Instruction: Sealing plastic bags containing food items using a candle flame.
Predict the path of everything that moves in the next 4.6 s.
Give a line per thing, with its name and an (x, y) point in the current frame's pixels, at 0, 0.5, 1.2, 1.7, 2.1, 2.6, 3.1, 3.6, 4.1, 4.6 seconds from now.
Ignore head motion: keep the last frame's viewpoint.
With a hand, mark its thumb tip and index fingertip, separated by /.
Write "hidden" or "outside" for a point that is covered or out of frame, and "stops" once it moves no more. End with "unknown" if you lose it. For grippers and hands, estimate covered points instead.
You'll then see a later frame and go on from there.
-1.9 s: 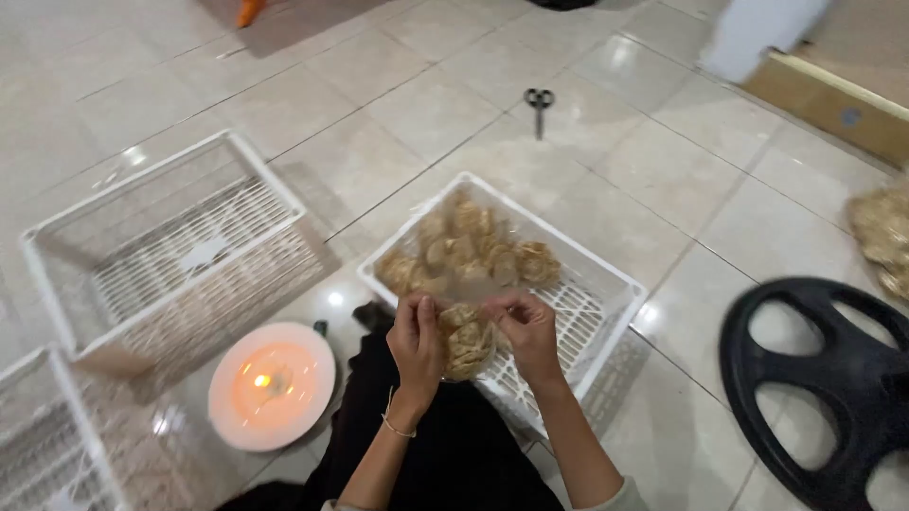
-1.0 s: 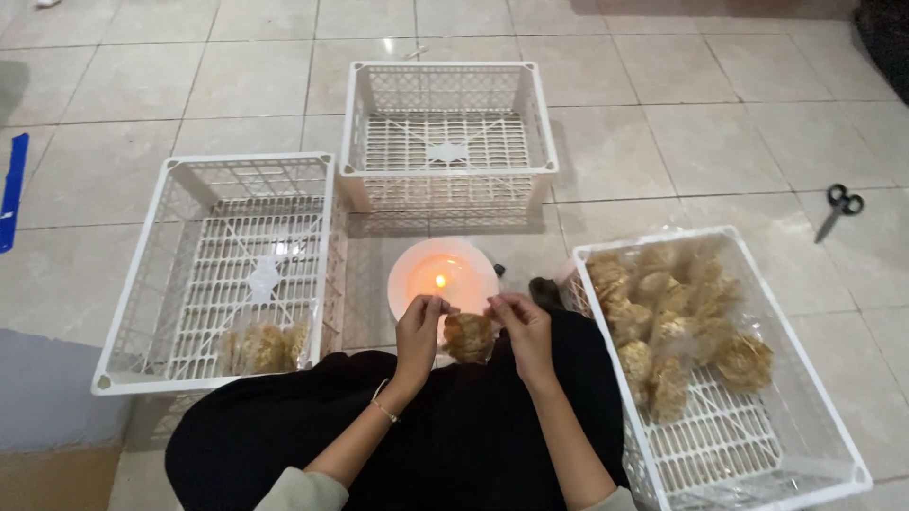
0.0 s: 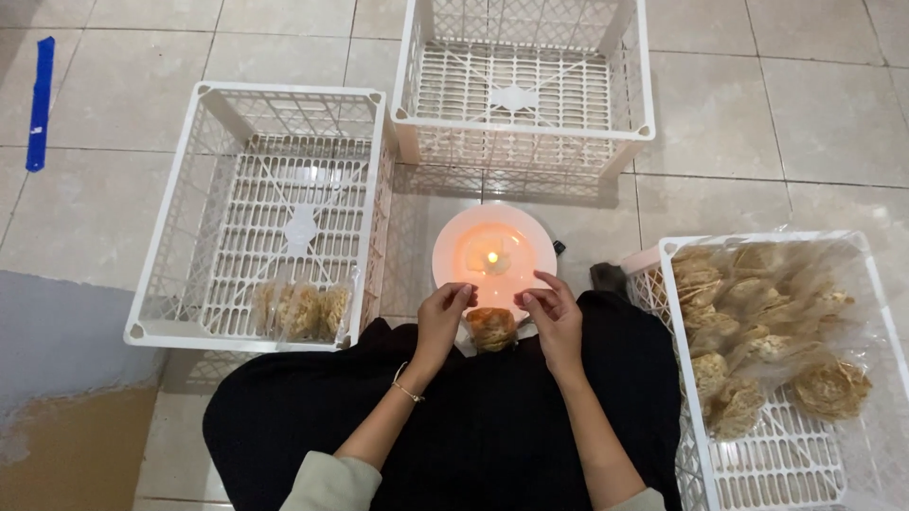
left hand: (470, 287)/(476, 288) (470, 291)/(474, 285) (473, 297)/(474, 293) (470, 294)/(478, 288) (464, 296)/(482, 293) (489, 304)/(487, 308) (487, 301)/(488, 308) (492, 307)/(494, 295) (490, 307)/(491, 303) (490, 302)/(491, 314)
right hand: (526, 295)/(535, 273) (531, 298)/(528, 281) (531, 296)/(529, 291) (531, 300)/(525, 295) (518, 305)/(514, 295) (516, 303)/(512, 295) (496, 321)/(508, 278) (503, 313)/(512, 275) (508, 308)/(510, 301) (517, 305)/(515, 300)

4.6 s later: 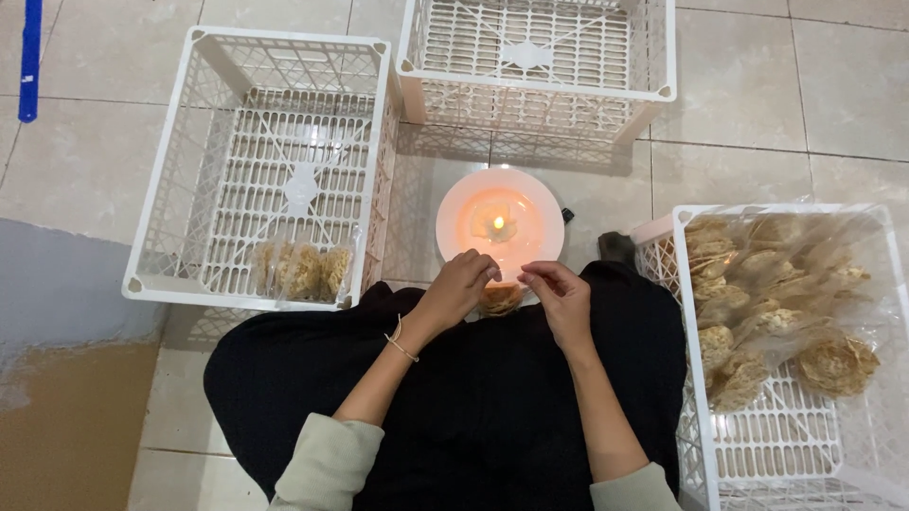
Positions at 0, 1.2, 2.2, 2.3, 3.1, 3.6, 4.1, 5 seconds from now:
left hand: (496, 268)/(496, 280) (500, 272)/(498, 280) (501, 276)/(495, 280) (509, 285)/(496, 283) (500, 272)/(497, 277) (500, 269)/(500, 280) (496, 271)/(497, 286) (503, 274)/(503, 276)

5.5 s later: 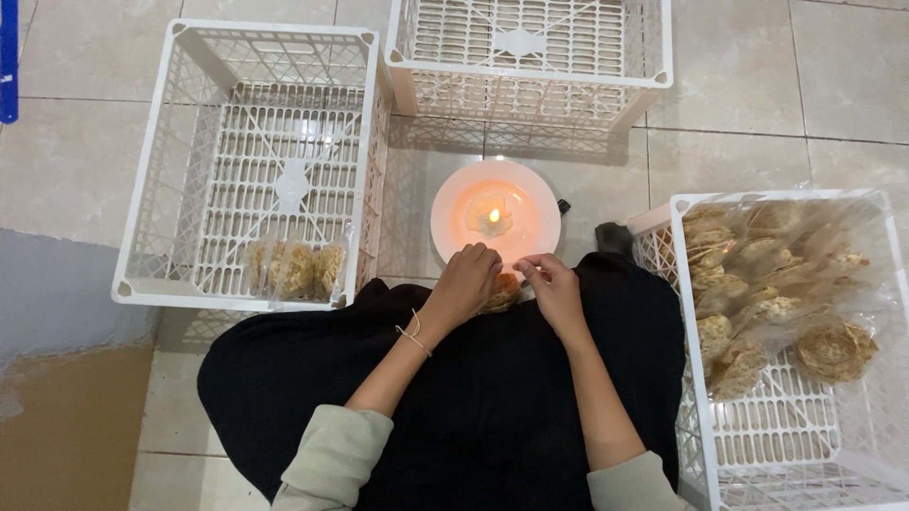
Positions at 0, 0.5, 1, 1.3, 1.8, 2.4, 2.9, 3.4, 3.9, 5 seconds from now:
clear plastic bag of round crackers: (501, 291) (494, 290) (492, 287) (490, 284) (495, 282) (496, 281) (497, 281) (499, 282) (498, 281) (485, 282)
left hand: (502, 266)/(496, 270) (494, 260)/(489, 265) (492, 255)/(486, 250) (471, 254)/(462, 247) (466, 251)/(473, 257) (464, 247)/(474, 260) (461, 246)/(472, 243) (462, 249)/(466, 251) (464, 246)/(461, 255) (456, 245)/(456, 254)

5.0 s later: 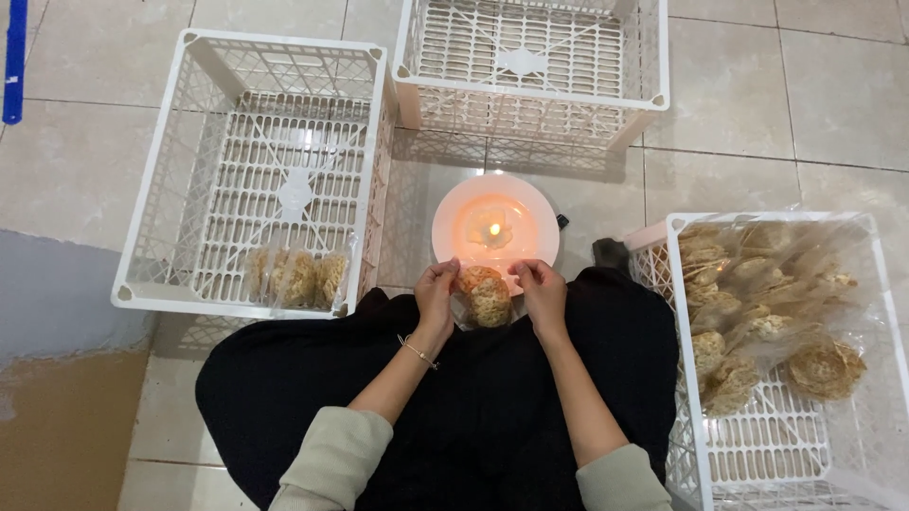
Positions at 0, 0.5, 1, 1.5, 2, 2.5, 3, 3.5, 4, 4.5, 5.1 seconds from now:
clear plastic bag of round crackers: (484, 295) (474, 285) stops
left hand: (456, 258)/(456, 267) (445, 244)/(443, 252) (439, 239)/(438, 247) (434, 237)/(437, 245) (436, 236)/(438, 245) (439, 236)/(440, 243) (439, 237)/(441, 246) (442, 236)/(444, 245) (442, 236)/(444, 244) (436, 236)/(438, 243) (436, 239)/(434, 249)
right hand: (518, 260)/(512, 264) (505, 248)/(498, 252) (496, 240)/(491, 245) (495, 237)/(490, 242) (496, 237)/(491, 241) (499, 235)/(492, 240) (502, 237)/(495, 241) (504, 238)/(497, 241) (503, 238)/(496, 242) (496, 239)/(491, 244) (498, 244)/(495, 244)

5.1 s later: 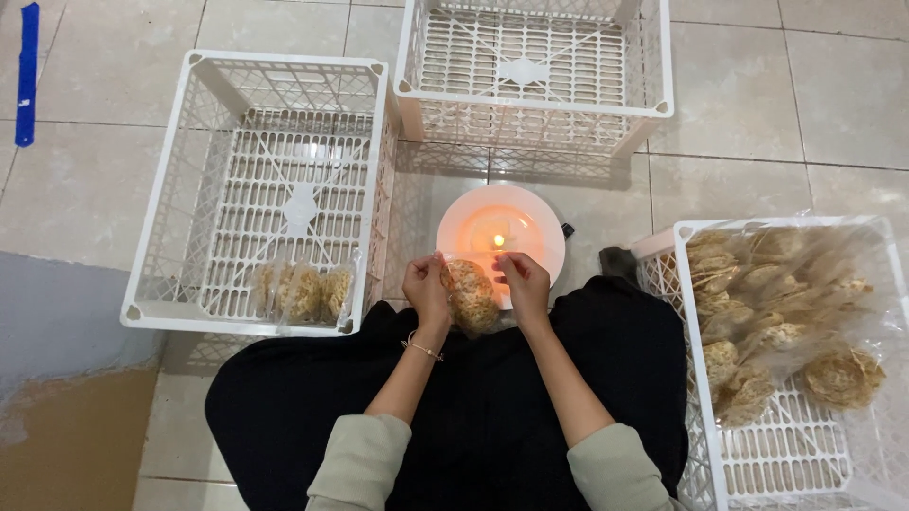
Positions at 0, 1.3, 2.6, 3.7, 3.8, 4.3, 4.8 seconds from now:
clear plastic bag of round crackers: (470, 294) (489, 314) stops
left hand: (438, 251)/(436, 261) (496, 281)/(490, 273) (500, 282)/(495, 281) stops
right hand: (500, 256)/(497, 255) (504, 280)/(501, 277) (510, 274)/(525, 249) (515, 265)/(522, 248) (506, 273)/(509, 257) (504, 284)/(515, 252) (503, 285)/(506, 260)

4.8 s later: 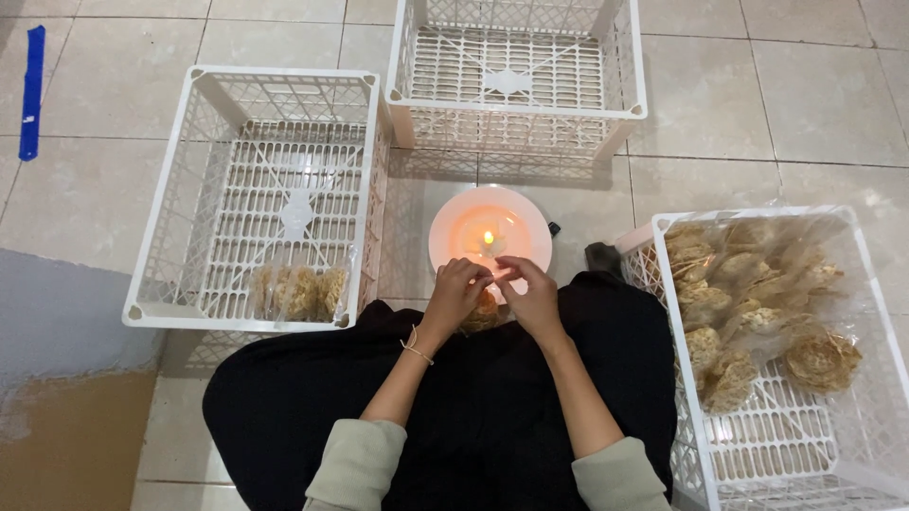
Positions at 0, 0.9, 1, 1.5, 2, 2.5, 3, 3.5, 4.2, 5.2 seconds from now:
clear plastic bag of round crackers: (483, 308) (482, 307) (481, 307) (475, 304) (475, 293) (478, 289) (470, 290) stops
left hand: (494, 282)/(491, 279) (491, 279)/(490, 273) (490, 278)/(486, 274) (485, 272)/(480, 271) (454, 251)/(448, 245) (453, 250)/(455, 255) (440, 251)/(444, 258) (439, 250)/(440, 259) (436, 247)/(439, 254) (441, 246)/(444, 252)
right hand: (496, 281)/(498, 256) (499, 270)/(502, 270) (497, 269)/(500, 268) (490, 273)/(490, 271) (496, 262)/(495, 264) (499, 256)/(498, 256) stops

